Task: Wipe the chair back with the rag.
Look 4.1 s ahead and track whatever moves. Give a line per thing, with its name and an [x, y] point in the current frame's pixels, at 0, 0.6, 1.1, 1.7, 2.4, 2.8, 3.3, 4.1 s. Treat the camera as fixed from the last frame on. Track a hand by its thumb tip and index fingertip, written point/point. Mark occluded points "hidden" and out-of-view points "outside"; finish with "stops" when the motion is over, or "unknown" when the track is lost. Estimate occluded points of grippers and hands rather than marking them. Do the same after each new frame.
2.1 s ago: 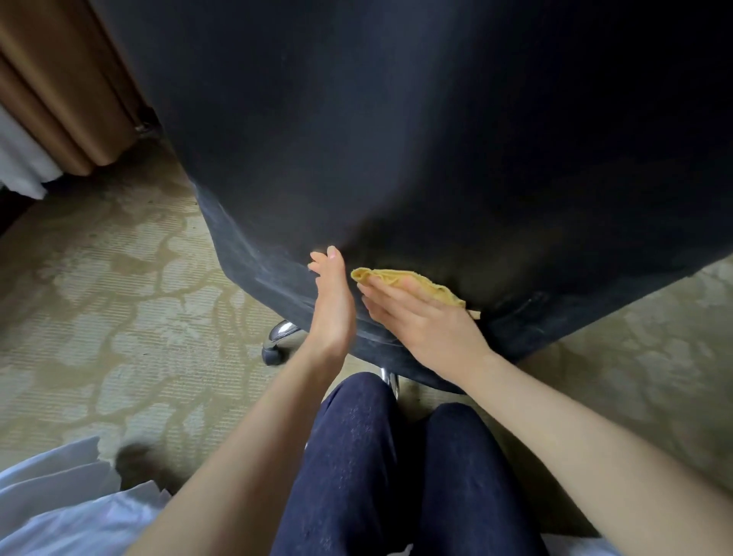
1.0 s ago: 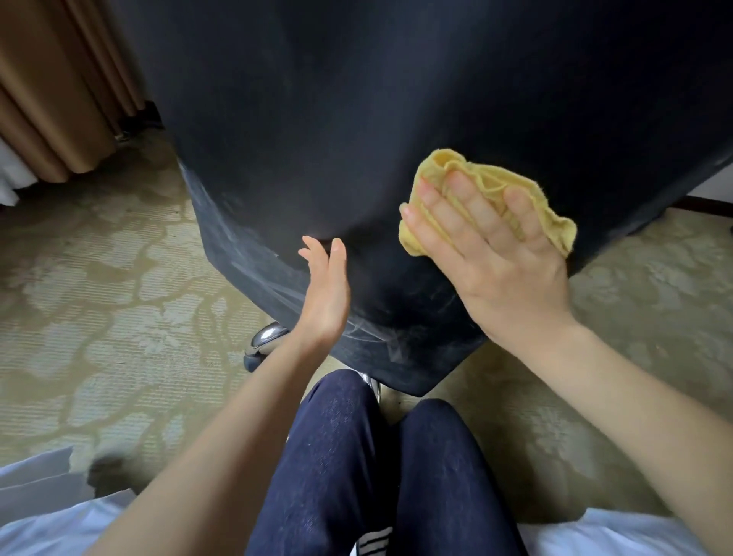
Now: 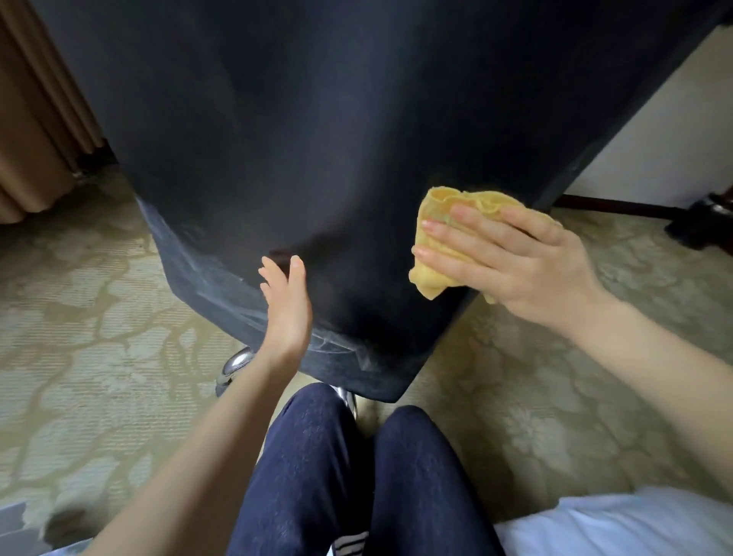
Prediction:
yellow rag: [470, 235] [417, 280] [368, 326] [325, 397] [413, 399] [372, 386] [397, 408] [524, 320]
left hand: [292, 257]/[265, 252] [317, 260]/[283, 250] [315, 287]/[300, 277] [318, 359]/[335, 356] [349, 389]/[340, 367] [382, 386]/[393, 364] [397, 386]/[387, 355] [423, 317]/[450, 318]
right hand: [467, 240]/[422, 237] [400, 299]/[370, 273] [364, 351]/[336, 325] [336, 392]/[348, 334] [400, 386]/[417, 396] [355, 420]/[373, 384] [409, 386]/[412, 376] [501, 318]/[538, 299]

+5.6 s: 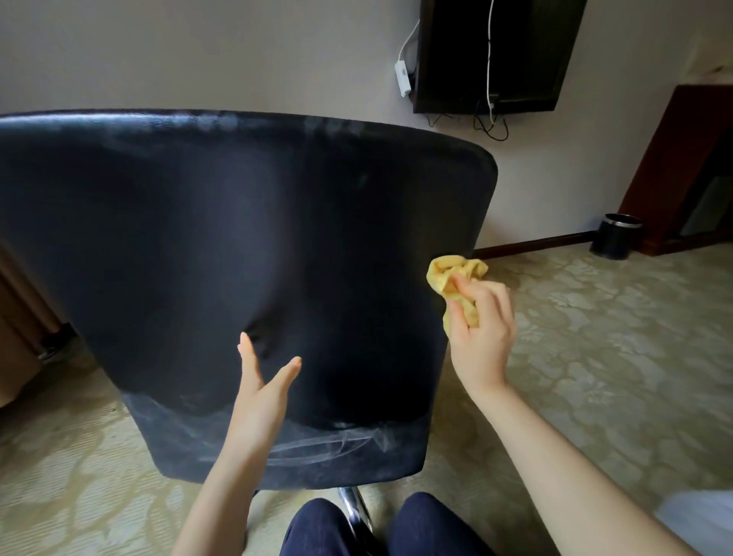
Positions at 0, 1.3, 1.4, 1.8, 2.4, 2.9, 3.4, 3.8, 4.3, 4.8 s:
yellow rag: [456, 287] [359, 408] [360, 397] [212, 337] [244, 402] [303, 386] [80, 357] [174, 408] [257, 417] [104, 386]
left hand: [295, 356]/[242, 324] [225, 395]/[164, 374] [228, 395]/[167, 374] [210, 405]/[163, 383] [189, 427]/[154, 388] [209, 425]/[173, 385] [147, 465]/[107, 440] [159, 464]/[125, 426] [170, 452]/[143, 406] [141, 466]/[109, 437]
right hand: [450, 295]/[456, 279] [372, 428]/[363, 431] [355, 411]/[359, 416] [213, 331]/[212, 348] [241, 432]/[242, 435] [297, 388]/[305, 396] [91, 355]/[96, 365] [175, 438]/[178, 437] [263, 422]/[267, 424] [108, 392]/[120, 394]

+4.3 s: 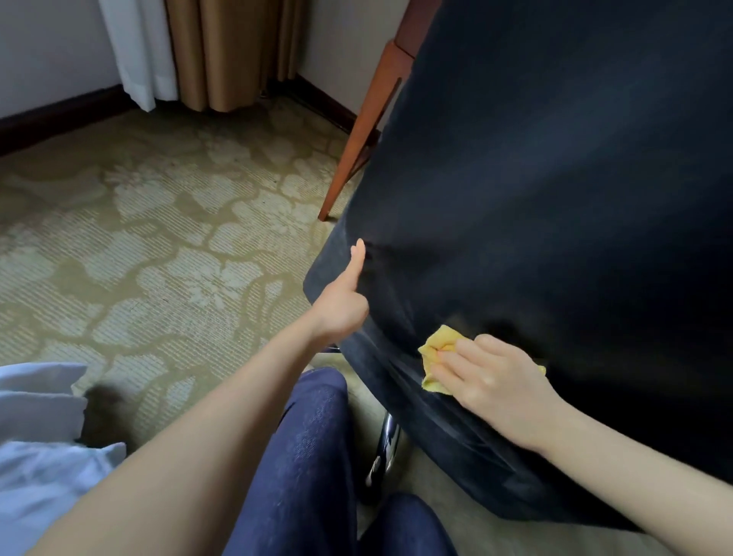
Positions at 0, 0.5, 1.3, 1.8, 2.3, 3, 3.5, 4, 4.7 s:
yellow rag: [452, 355] [361, 190] [430, 361] [478, 424] [517, 486] [518, 522] [493, 488] [528, 495] [403, 230]
left hand: [354, 304]/[360, 235] [320, 287]/[310, 233] [347, 309]/[355, 271] [454, 391]/[481, 392] [475, 432]/[497, 442] [526, 445]/[549, 445] [486, 419]/[506, 430] [523, 420]/[552, 436] [335, 329]/[343, 324]
right hand: [454, 367]/[458, 374] [360, 201]/[363, 210] [426, 387]/[415, 380] [476, 440]/[471, 397] [551, 458]/[595, 438] outside/[537, 464] [467, 554]/[520, 490] [499, 521]/[542, 503] [381, 260]/[368, 245]

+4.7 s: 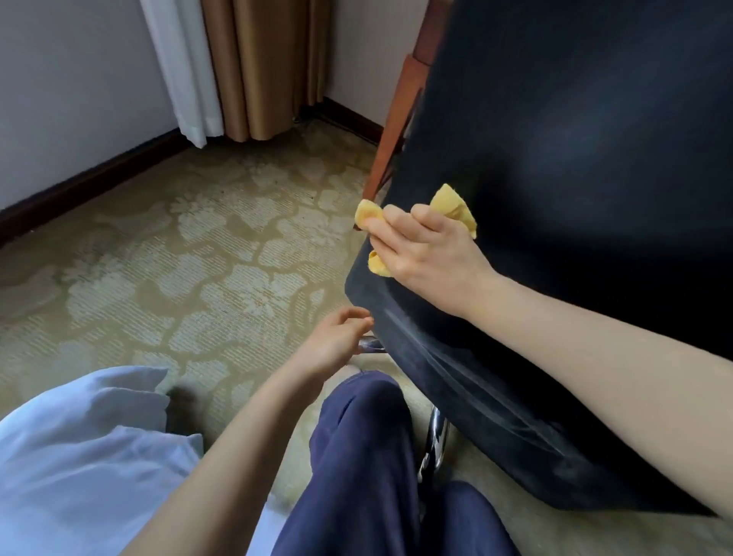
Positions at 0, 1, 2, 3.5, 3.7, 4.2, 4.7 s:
yellow rag: [424, 224] [452, 333] [475, 282] [428, 281] [453, 325] [509, 427] [561, 440]
left hand: [371, 314]/[378, 311] [391, 258]/[392, 235] [429, 268]/[423, 237] [420, 284]/[417, 248] [428, 291]/[419, 248] [426, 294]/[413, 256] [572, 507]/[553, 468]
right hand: [406, 251]/[394, 240] [455, 365]/[445, 358] [465, 304]/[439, 273] [443, 313]/[423, 287] [442, 339]/[421, 317] [508, 462]/[486, 428] [573, 465]/[571, 418]

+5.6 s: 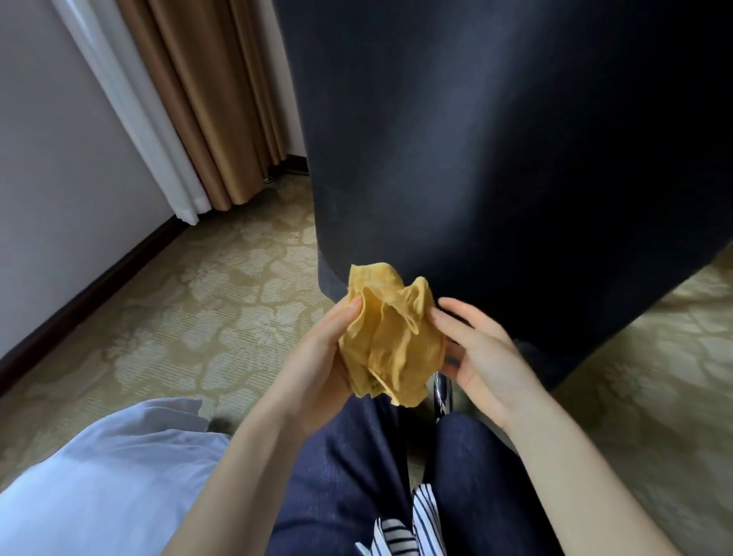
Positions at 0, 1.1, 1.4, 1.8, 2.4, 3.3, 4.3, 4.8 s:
yellow rag: [389, 335] [343, 304] [433, 352] [414, 331] [401, 305] [409, 315] [433, 255] [429, 281]
left hand: [366, 298]/[399, 295] [355, 220]/[373, 240] [349, 313]/[355, 314] [389, 340]/[408, 329] [367, 314]/[370, 280] [397, 329]/[390, 286] [364, 323]/[368, 295] [399, 296]/[375, 251]
right hand: [426, 316]/[430, 296] [388, 318]/[376, 307] [411, 295]/[415, 248] [428, 314]/[419, 258] [436, 269]/[434, 272] [445, 310]/[411, 293] [427, 249]/[427, 226] [441, 311]/[418, 296]

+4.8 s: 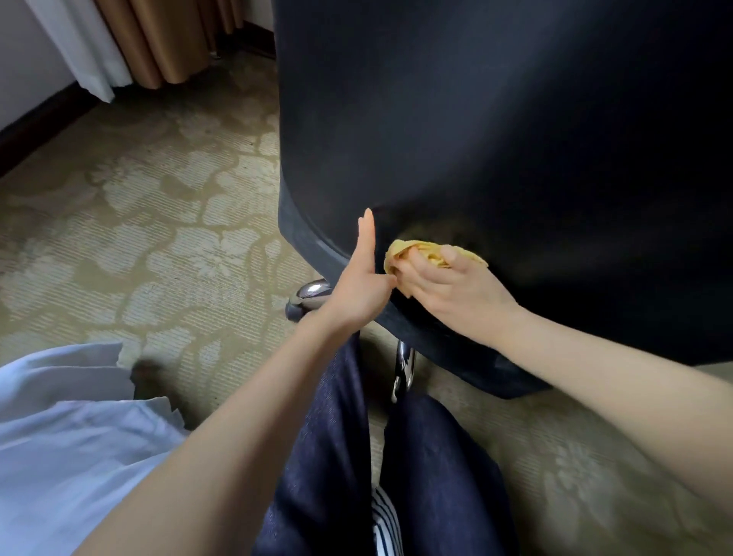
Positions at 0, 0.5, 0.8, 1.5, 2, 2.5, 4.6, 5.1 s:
yellow rag: [429, 254] [487, 353] [535, 322] [473, 361] [626, 342] [537, 365] [368, 287] [331, 181]
left hand: [392, 277]/[367, 206] [382, 280]/[364, 209] [393, 271]/[366, 207] [406, 295]/[379, 226] [417, 346]/[466, 279] [424, 330]/[500, 296] [273, 237]/[292, 169] [256, 230]/[279, 167]
right hand: [439, 296]/[413, 272] [518, 382]/[491, 367] [547, 327]/[524, 319] [482, 393]/[460, 369] [609, 345]/[590, 339] [536, 377]/[515, 362] [385, 311]/[377, 304] [339, 210]/[328, 200]

